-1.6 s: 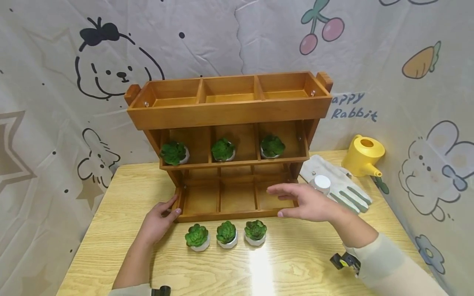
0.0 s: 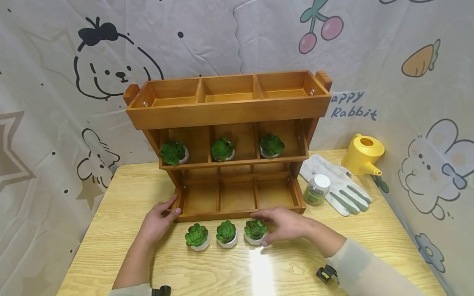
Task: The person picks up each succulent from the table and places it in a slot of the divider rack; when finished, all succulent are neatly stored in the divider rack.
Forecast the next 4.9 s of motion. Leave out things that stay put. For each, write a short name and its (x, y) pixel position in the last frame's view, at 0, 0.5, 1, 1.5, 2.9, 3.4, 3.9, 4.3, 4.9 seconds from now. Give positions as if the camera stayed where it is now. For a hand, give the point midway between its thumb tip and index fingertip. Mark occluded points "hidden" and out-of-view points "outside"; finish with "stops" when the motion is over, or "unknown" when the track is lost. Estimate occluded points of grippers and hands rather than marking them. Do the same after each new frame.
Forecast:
green succulent in white pot: (256, 232) (255, 231) (258, 231) (263, 226) (272, 208) (271, 199) (271, 195) (269, 196) (267, 198)
right hand: (255, 227) (253, 229) (255, 229) (260, 225) (269, 207) (268, 198) (267, 195) (266, 196) (265, 198)

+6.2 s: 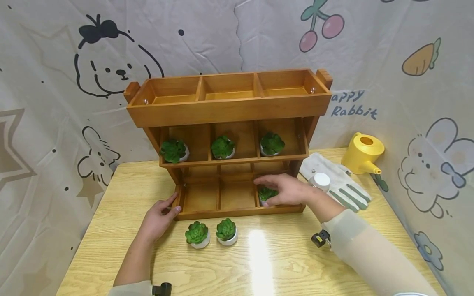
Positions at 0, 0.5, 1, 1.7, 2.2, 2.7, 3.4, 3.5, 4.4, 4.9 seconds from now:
green succulent in white pot: (227, 232) (227, 232) (227, 232) (227, 232) (227, 232) (226, 231) (226, 231) (226, 231) (230, 227) (230, 222)
right hand: (257, 192) (252, 199) (246, 209) (237, 221) (230, 226) (226, 228) (222, 230) (222, 230) (228, 225) (228, 219)

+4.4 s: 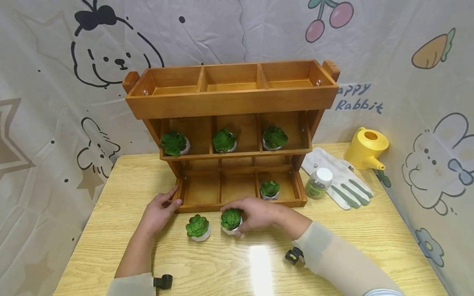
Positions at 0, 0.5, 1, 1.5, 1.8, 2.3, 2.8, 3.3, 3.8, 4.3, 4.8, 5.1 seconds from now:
green succulent in white pot: (231, 221) (231, 216) (231, 208) (231, 199) (230, 195) stops
right hand: (228, 220) (228, 214) (228, 206) (228, 198) (228, 193) (225, 190) (225, 191) (226, 192) (226, 190) (226, 189) (223, 190) (218, 194)

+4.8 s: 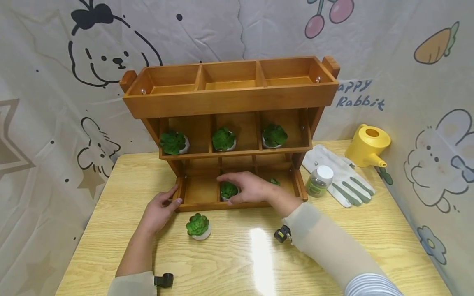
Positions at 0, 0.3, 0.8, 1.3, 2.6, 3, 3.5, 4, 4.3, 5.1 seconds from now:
green succulent in white pot: (198, 226) (198, 226) (198, 226) (198, 226) (198, 227) (198, 227) (198, 224) (197, 217) (196, 213) (195, 195)
right hand: (223, 189) (218, 193) (211, 203) (205, 212) (196, 225) (196, 225) (195, 221) (195, 215) (194, 211) (193, 193)

